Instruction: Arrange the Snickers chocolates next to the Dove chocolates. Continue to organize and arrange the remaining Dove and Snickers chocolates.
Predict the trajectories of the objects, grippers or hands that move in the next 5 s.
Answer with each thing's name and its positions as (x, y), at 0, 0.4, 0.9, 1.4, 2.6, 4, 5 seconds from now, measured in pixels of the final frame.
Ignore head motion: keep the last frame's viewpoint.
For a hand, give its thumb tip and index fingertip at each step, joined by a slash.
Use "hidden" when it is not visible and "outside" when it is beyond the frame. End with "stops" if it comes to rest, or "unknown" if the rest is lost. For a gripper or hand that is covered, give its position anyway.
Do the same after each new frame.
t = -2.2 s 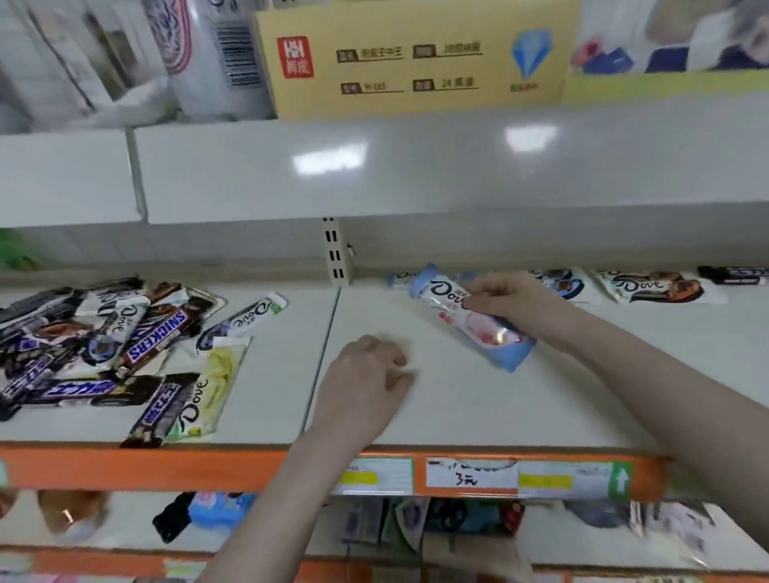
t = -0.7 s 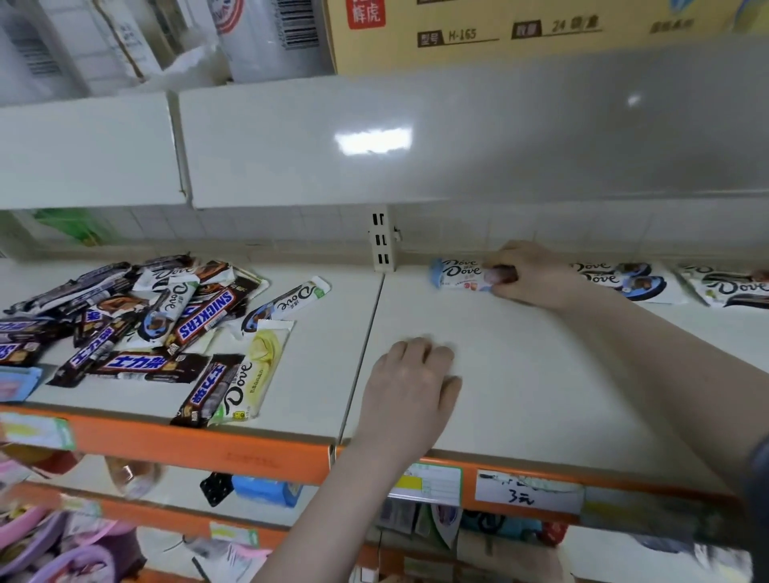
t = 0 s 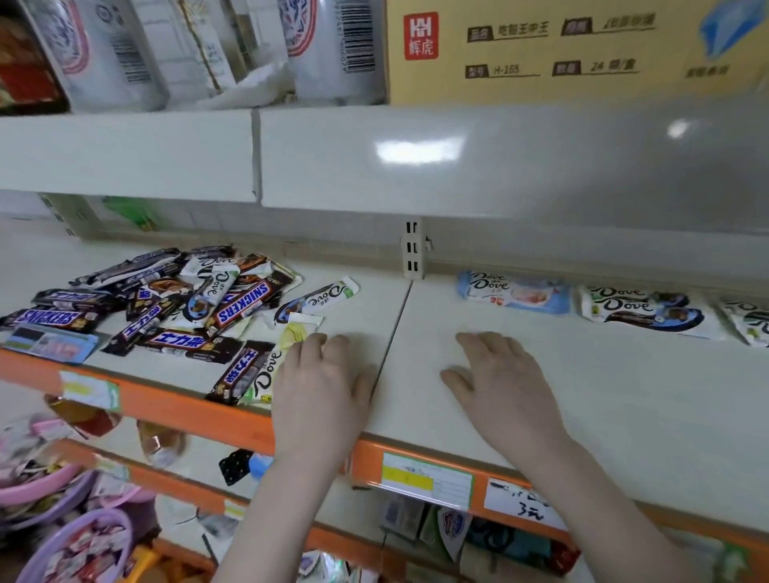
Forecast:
yellow Dove bar: (281, 355) (281, 355) (281, 355) (287, 356) (312, 342) outside outside
large Snickers bar: (246, 302) (246, 302) (246, 302) (246, 302) (258, 284) outside outside
white and blue Dove bar: (210, 292) (210, 292) (210, 292) (214, 274) (252, 303) outside outside
left hand: (366, 373)/(340, 361) (209, 367)/(191, 340) (193, 354)/(194, 301) (251, 307)/(209, 279) (247, 312)/(239, 268) outside outside
right hand: (445, 360)/(453, 324) (283, 356)/(316, 339) (205, 367)/(282, 334) (278, 350)/(309, 342) (309, 331)/(320, 330) outside outside

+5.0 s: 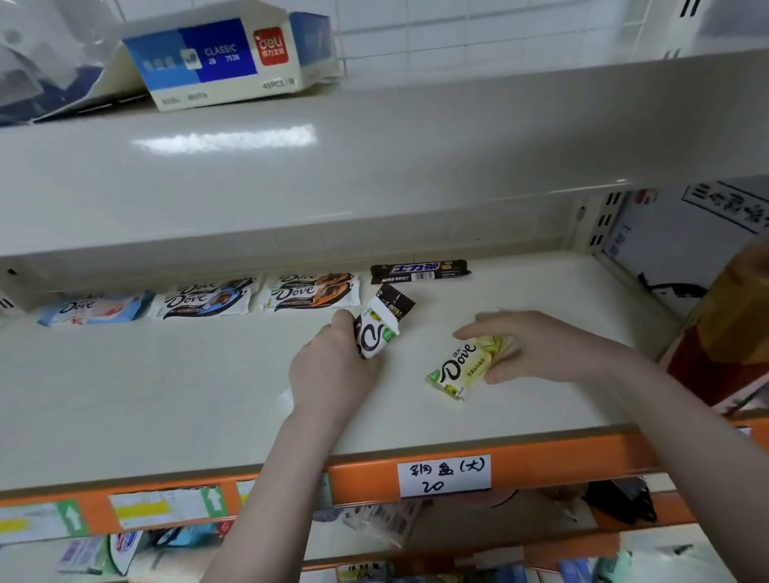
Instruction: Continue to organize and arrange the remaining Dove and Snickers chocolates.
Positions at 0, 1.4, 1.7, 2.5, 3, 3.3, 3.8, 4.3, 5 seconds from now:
yellow Dove bar: (472, 362) (502, 252) (497, 255) (486, 268) (517, 262) stops
large Snickers bar: (392, 304) (395, 309) (395, 303) (390, 311) (415, 343) (418, 352) (426, 352) (434, 361) (445, 350)
white and blue Dove bar: (371, 334) (372, 341) (373, 335) (365, 343) (385, 375) (352, 371) (348, 350) (363, 351) (354, 347)
left hand: (372, 343)/(349, 333) (374, 351)/(350, 342) (373, 345)/(351, 334) (358, 347)/(341, 337) (384, 379)/(366, 353) (390, 389)/(351, 369) (367, 359)/(338, 351) (368, 355)/(349, 348) (368, 352)/(340, 336)
right hand: (483, 376)/(452, 331) (509, 242)/(498, 240) (503, 241)/(495, 240) (497, 254)/(497, 261) (417, 352)/(406, 347) (452, 329)/(444, 326) (452, 358)/(439, 341) (443, 366)/(430, 343) (434, 354)/(437, 333)

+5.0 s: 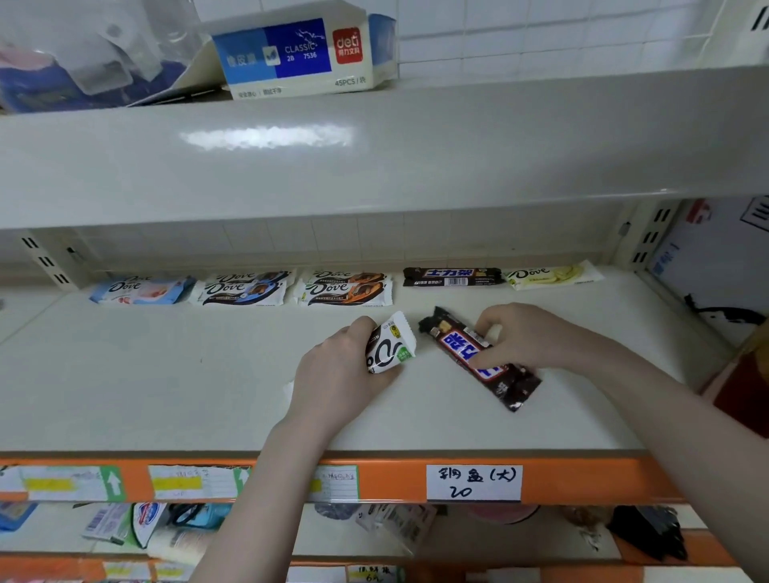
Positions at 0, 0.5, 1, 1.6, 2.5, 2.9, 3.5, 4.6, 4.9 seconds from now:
large Snickers bar: (478, 357) (480, 374) (490, 379) (466, 287) (457, 286) stops
white and blue Dove bar: (387, 346) (390, 355) (389, 362) (394, 357) (399, 360) (394, 377) (174, 370) (237, 296) (229, 296)
left hand: (401, 352)/(374, 334) (420, 374)/(376, 345) (410, 369)/(377, 343) (416, 366)/(379, 343) (413, 380)/(395, 344) (369, 409)/(346, 405) (130, 402)/(112, 406) (128, 383)/(132, 381) (129, 383)/(133, 381)
right hand: (466, 360)/(470, 339) (486, 389)/(442, 346) (496, 396)/(465, 351) (461, 302)/(463, 274) (419, 346)/(411, 341) (453, 359)/(443, 354) (199, 372)/(214, 358) (227, 282)/(224, 276) (223, 281)/(217, 275)

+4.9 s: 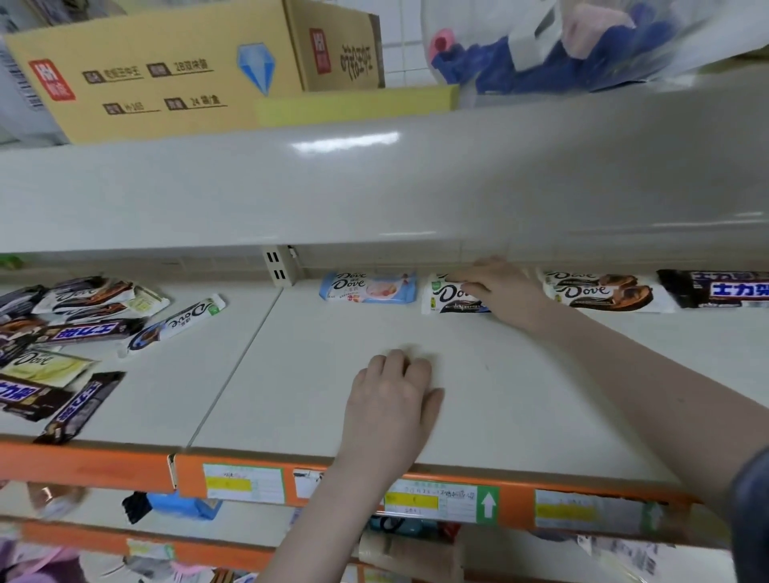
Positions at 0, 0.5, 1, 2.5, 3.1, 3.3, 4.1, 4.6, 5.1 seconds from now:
small Snickers bar: (81, 406) (81, 406) (81, 406) (100, 365) (174, 376) (232, 373) (311, 349) (286, 294) (294, 287)
large Snickers bar: (24, 397) (24, 397) (24, 397) (57, 373) (57, 353) (128, 346) (217, 338) stops
yellow Dove bar: (44, 367) (44, 367) (44, 367) (66, 359) (66, 344) (129, 336) (207, 334) (201, 325) (208, 327)
left hand: (434, 390)/(416, 386) (403, 403)/(383, 394) (166, 401)/(154, 393) (63, 380)/(53, 356) (75, 345)/(55, 336) (126, 355)/(119, 326) (217, 346)/(195, 326) (194, 342)/(188, 313) (201, 342)/(197, 313)
right hand: (465, 280)/(450, 274) (468, 308)/(463, 296) (280, 401)/(299, 377) (101, 373)/(111, 371) (180, 384)/(179, 372) (243, 382)/(232, 370) (320, 367)/(316, 340) (300, 297)/(298, 287) (302, 281)/(301, 278)

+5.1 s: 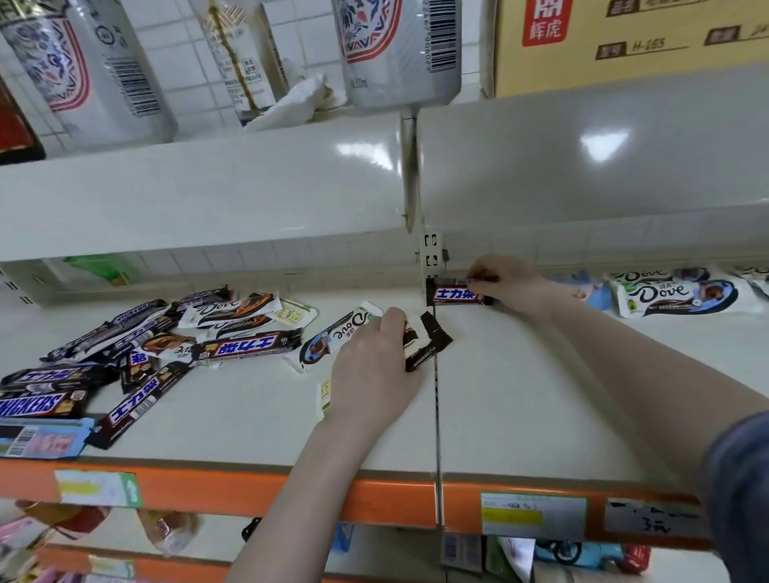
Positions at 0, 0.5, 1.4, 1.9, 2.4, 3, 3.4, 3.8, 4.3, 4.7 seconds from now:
large Snickers bar: (428, 343) (433, 342) (441, 345) (491, 355) (683, 364) outside outside outside outside outside
yellow Dove bar: (410, 337) (419, 336) (426, 338) (479, 347) (632, 374) (737, 364) outside outside outside outside
left hand: (409, 353)/(399, 321) (417, 350)/(408, 322) (428, 349)/(418, 321) (499, 362)/(477, 323) (699, 395)/(636, 359) outside/(744, 345) outside outside outside outside
right hand: (470, 285)/(466, 283) (483, 282)/(482, 283) (479, 294)/(487, 292) (512, 352)/(512, 372) outside outside outside outside outside outside

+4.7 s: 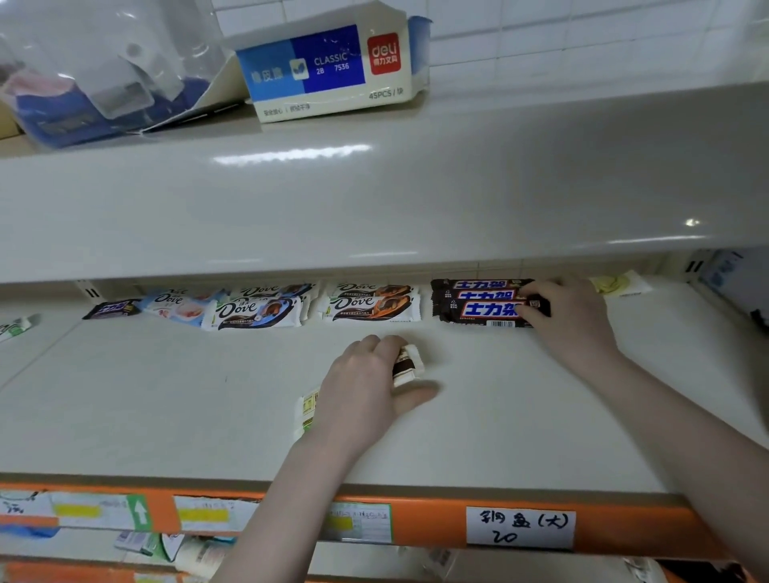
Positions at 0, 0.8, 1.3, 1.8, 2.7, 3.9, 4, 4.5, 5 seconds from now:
yellow Dove bar: (400, 365) (300, 400) (158, 385) (199, 391) (574, 376) (587, 298) (586, 298) (599, 298) (629, 302)
left hand: (442, 379)/(410, 335) (321, 420)/(326, 365) (181, 391)/(175, 390) (205, 387)/(200, 377) (501, 383)/(497, 348) (532, 397)/(517, 372) (534, 397)/(516, 372) (538, 395)/(507, 382) (386, 419)/(356, 398)
right hand: (521, 301)/(523, 288) (332, 391)/(337, 398) (232, 367)/(245, 351) (267, 384)/(257, 371) (600, 408)/(597, 371) (627, 300)/(614, 293) (623, 304)/(600, 290) (643, 304)/(614, 286) (489, 423)/(504, 387)

